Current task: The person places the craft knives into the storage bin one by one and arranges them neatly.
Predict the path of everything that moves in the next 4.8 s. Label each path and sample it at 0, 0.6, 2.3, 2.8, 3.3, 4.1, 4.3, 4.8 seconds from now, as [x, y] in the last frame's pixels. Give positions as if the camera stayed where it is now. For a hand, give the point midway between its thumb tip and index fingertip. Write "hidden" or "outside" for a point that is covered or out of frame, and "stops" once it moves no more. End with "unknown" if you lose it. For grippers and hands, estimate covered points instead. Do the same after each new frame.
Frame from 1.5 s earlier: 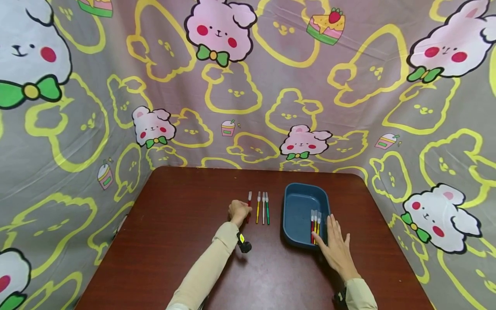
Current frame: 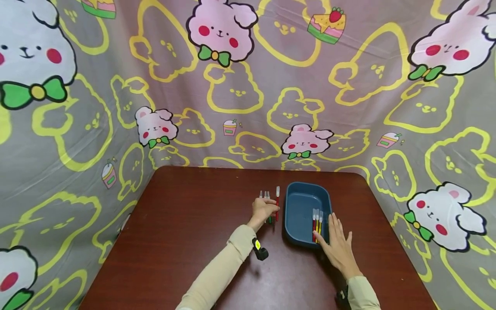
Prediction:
red craft knife: [277, 204] [292, 207] hidden hidden hidden [311, 225] stops
left hand: [278, 207] [293, 210] unknown

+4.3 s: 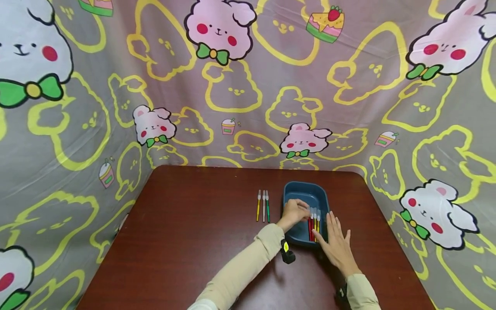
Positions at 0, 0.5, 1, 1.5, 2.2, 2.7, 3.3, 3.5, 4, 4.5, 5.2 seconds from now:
left hand: [310, 212] [300, 207] [285, 204] [272, 205] [261, 205] [260, 208] [259, 208] [259, 207] [259, 206] [259, 206] [264, 204]

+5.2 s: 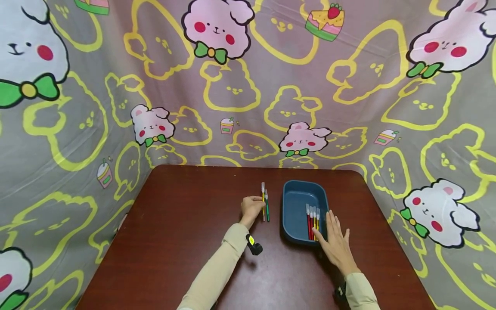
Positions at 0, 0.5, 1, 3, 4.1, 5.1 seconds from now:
yellow craft knife: [263, 199] [275, 199] [288, 201] [307, 220] stops
left hand: [263, 203] [275, 203] [288, 205] [308, 222] [297, 202] [266, 202]

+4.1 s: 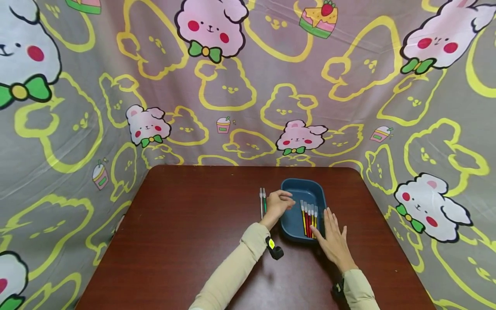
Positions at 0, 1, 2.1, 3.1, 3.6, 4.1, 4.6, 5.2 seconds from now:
left hand: [294, 200] [263, 200] [259, 205] stops

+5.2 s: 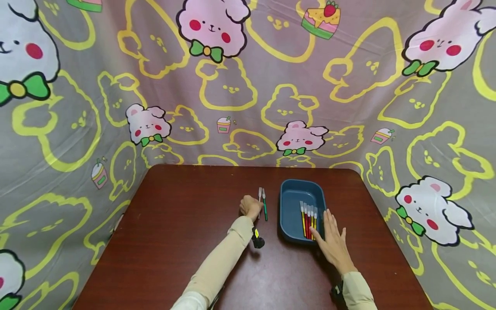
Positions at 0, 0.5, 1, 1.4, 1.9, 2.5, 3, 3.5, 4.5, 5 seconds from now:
white craft knife: [260, 203] [259, 203] [258, 202] [261, 199] [264, 197] [274, 197] [284, 201] [292, 205] [300, 216] [300, 216]
left hand: [260, 206] [260, 206] [260, 205] [262, 201] [265, 199] [275, 199] [285, 202] [292, 208] [297, 215] unknown

